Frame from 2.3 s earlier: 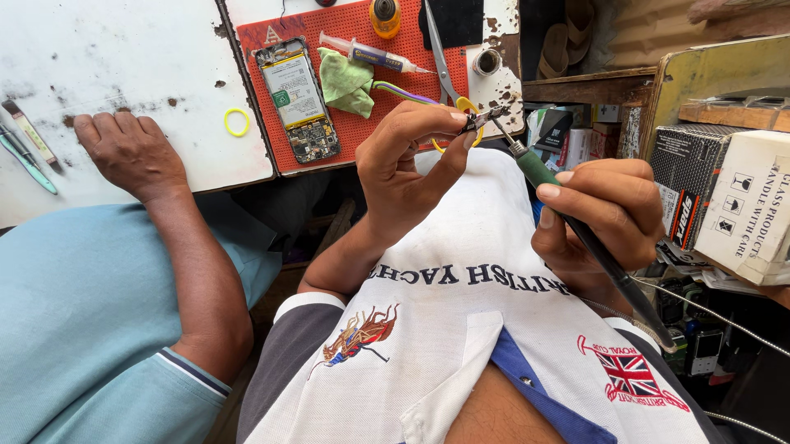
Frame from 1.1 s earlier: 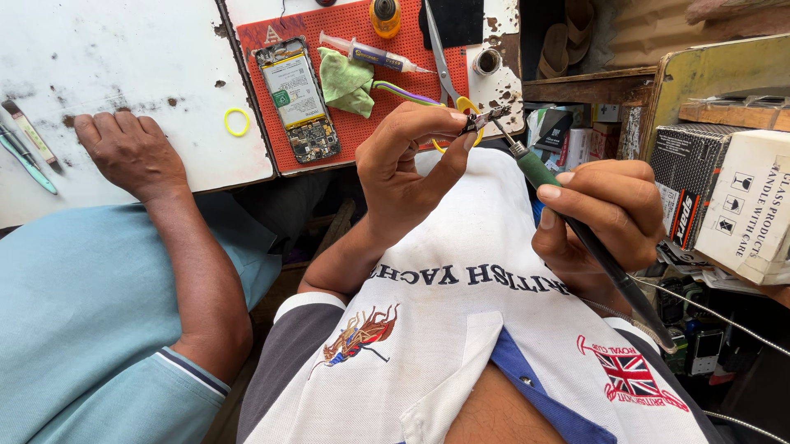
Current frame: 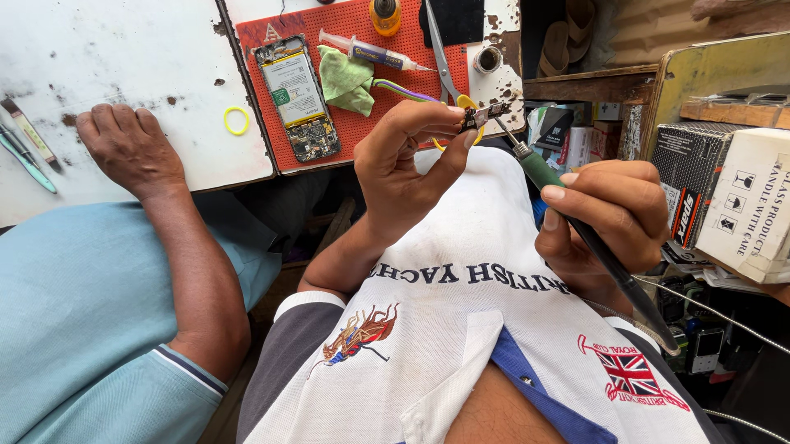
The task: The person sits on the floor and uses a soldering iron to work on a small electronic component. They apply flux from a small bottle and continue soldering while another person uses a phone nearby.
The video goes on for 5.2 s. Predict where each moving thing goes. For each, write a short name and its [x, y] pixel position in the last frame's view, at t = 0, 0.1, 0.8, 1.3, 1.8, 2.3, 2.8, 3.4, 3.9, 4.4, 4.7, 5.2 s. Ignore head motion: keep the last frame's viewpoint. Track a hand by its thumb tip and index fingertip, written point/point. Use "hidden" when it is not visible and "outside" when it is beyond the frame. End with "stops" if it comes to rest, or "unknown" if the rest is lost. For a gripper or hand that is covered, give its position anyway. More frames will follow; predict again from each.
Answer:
green-handled soldering iron: [581, 227] [581, 225] [585, 225] [581, 226] [580, 226] [580, 227] [581, 226] [585, 226] [586, 227] [605, 158] [594, 105] [581, 128]
small circuit board: [484, 115] [484, 114] [486, 115] [487, 116] [488, 116] [487, 116] [489, 116] [491, 117] [490, 120] [496, 118] [505, 127] [485, 134]
left hand: [468, 139]/[454, 111] [468, 138]/[454, 110] [470, 139]/[456, 113] [471, 139]/[457, 114] [470, 140]/[458, 115] [469, 140]/[457, 115] [470, 139]/[458, 114] [470, 139]/[461, 115] [472, 139]/[461, 118] [473, 139]/[468, 118] [477, 144]/[476, 125] [472, 158]/[460, 142]
right hand: [538, 201]/[552, 192] [539, 199]/[552, 191] [542, 198]/[556, 189] [538, 199]/[551, 191] [538, 199]/[551, 189] [538, 201]/[551, 192] [537, 201]/[552, 192] [540, 202]/[556, 189] [539, 199]/[555, 189] [593, 187]/[609, 138] [539, 125]/[565, 109] [512, 145]/[553, 117]

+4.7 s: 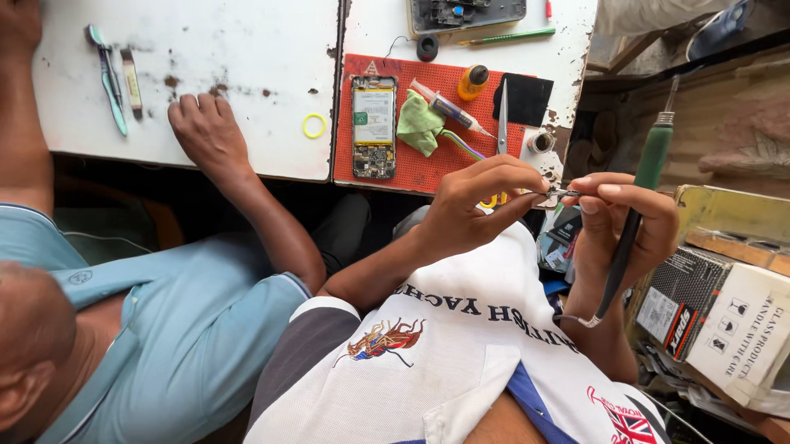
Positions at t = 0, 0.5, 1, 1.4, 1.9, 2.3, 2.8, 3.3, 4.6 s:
green-handled soldering iron: [641, 195] [626, 211] [635, 196] [608, 190] [597, 192] [608, 200] [616, 169] [611, 182] [635, 216]
small circuit board: [562, 192] [546, 192] [549, 192] [536, 174] [533, 172] [535, 180] [543, 181] [541, 187] [548, 211]
left hand: [534, 199]/[541, 183] [530, 208]/[528, 191] [531, 209]/[533, 183] [522, 190]/[526, 157] [524, 190]/[532, 153] [526, 192]/[539, 153] [525, 206]/[534, 175] [519, 191]/[521, 181] [515, 212]/[518, 196]
right hand: [591, 199]/[614, 193] [562, 210]/[604, 195] [567, 209]/[611, 196] [548, 195]/[583, 185] [538, 196]/[568, 183] [551, 197]/[582, 185] [562, 177]/[594, 164] [557, 192]/[594, 174] [563, 229]/[610, 202]

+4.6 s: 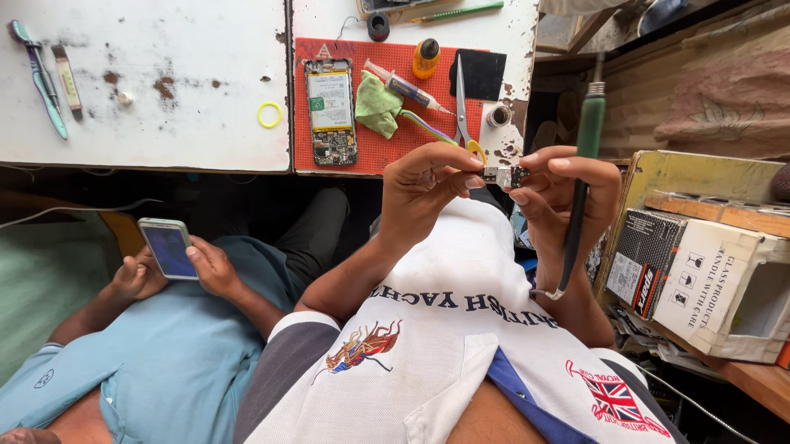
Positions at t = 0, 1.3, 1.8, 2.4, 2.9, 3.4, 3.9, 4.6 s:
green-handled soldering iron: [584, 173] [603, 186] [604, 187] [603, 186] [605, 186] [604, 185] [594, 193] [524, 166]
small circuit board: [504, 176] [516, 201] [517, 202] [518, 203] [517, 200] [516, 198] [523, 207] [480, 168]
left hand: [473, 181]/[474, 165] [490, 212]/[490, 191] [492, 212]/[491, 192] [491, 215]/[489, 193] [488, 206]/[491, 190] [487, 203]/[491, 187] [501, 216]/[508, 196] [453, 196]/[457, 153]
right hand: [519, 193]/[560, 162] [534, 210]/[577, 190] [536, 214]/[579, 191] [536, 217]/[576, 192] [536, 213]/[576, 192] [537, 209]/[578, 189] [538, 219]/[569, 196] [481, 174]/[493, 163]

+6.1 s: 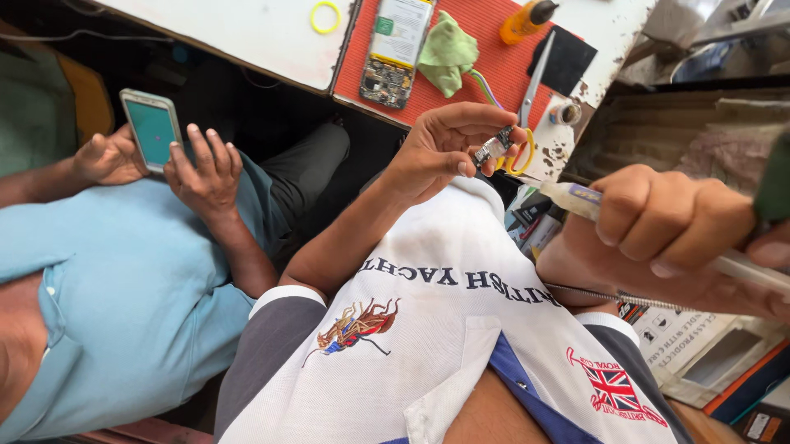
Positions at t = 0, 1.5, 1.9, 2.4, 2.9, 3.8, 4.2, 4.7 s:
green-handled soldering iron: [776, 185] [751, 216] [760, 203] [761, 203] [691, 181] [611, 157] [595, 188] [426, 105]
small circuit board: [494, 147] [521, 167] [523, 165] [525, 164] [500, 154] [402, 111] [428, 112] [388, 109]
flux syringe: [654, 228] [648, 235] [651, 227] [655, 225] [694, 206] [435, 73] [435, 73] [404, 94]
left hand: [470, 171]/[504, 124] [499, 190]/[532, 144] [501, 187]/[535, 138] [501, 186]/[537, 138] [481, 176]/[511, 126] [398, 134]/[407, 86] [431, 127]/[430, 92] [393, 125]/[387, 84]
right hand: outside/[759, 263] outside/[726, 276] outside/[731, 270] outside/[732, 270] outside/[756, 262] [589, 170]/[590, 136] [587, 175]/[591, 161] [412, 120]/[407, 98]

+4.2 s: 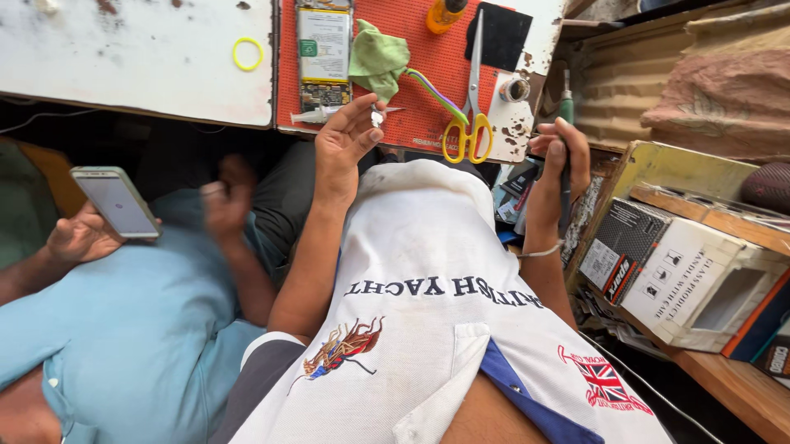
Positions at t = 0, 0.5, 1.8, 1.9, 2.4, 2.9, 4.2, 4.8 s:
green-handled soldering iron: [565, 154] [371, 112] [528, 141] [501, 148] [570, 228] [523, 213] [520, 210] [599, 178]
small circuit board: [377, 117] [332, 126] [462, 81] [470, 72] [454, 40] [467, 47] [471, 50] [463, 46]
flux syringe: [333, 113] [327, 120] [403, 5] stops
small solder paste jar: [515, 90] [515, 90] [493, 122] [467, 139] [442, 126] [452, 131] [455, 134] [450, 125]
left hand: [382, 133]/[373, 95] [340, 142]/[324, 101] [449, 91]/[461, 67] [455, 78]/[470, 56] [446, 58]/[448, 18] [453, 66]/[462, 30] [459, 70]/[465, 37] [451, 61]/[460, 25]
right hand: [554, 143]/[555, 127] [362, 129]/[349, 110] [480, 131]/[511, 121] [457, 151]/[481, 140] [548, 239]/[551, 187] [484, 177]/[492, 157] [476, 169]/[487, 151] [618, 176]/[590, 163]

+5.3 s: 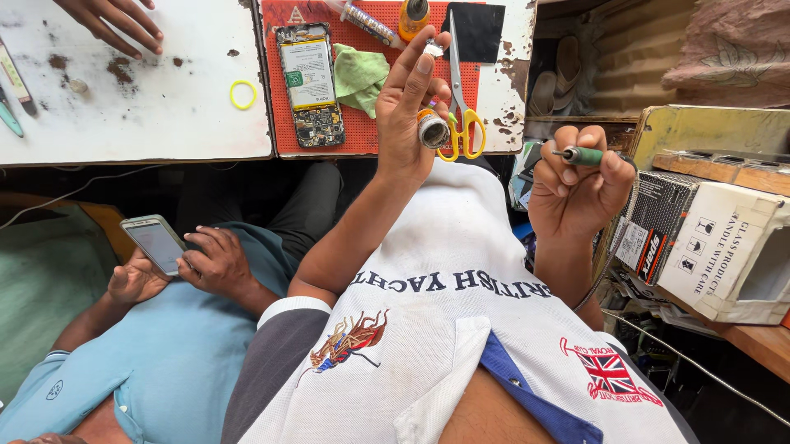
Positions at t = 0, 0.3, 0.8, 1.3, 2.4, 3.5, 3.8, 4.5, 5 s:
green-handled soldering iron: [595, 158] [598, 166] [604, 167] [516, 139] [582, 129] [575, 236] stops
small circuit board: [433, 49] [432, 50] [440, 50] [469, 62] [453, 137] [473, 149] [475, 155] stops
small solder paste jar: [432, 130] [431, 130] [436, 129] [462, 138] [482, 94] stops
left hand: [422, 68]/[427, 31] [421, 70]/[427, 33] [430, 69]/[435, 33] [465, 73]/[467, 43] [422, 162]/[472, 107] [452, 172]/[491, 121] [450, 178]/[496, 127] [453, 183]/[496, 131] [455, 182]/[500, 129]
right hand: [611, 159]/[586, 150] [607, 179]/[601, 161] [610, 177]/[609, 153] [459, 161]/[491, 136] [571, 170]/[602, 96] [536, 221]/[551, 213] [530, 228]/[544, 218] [529, 223]/[539, 214] [527, 220]/[539, 214]

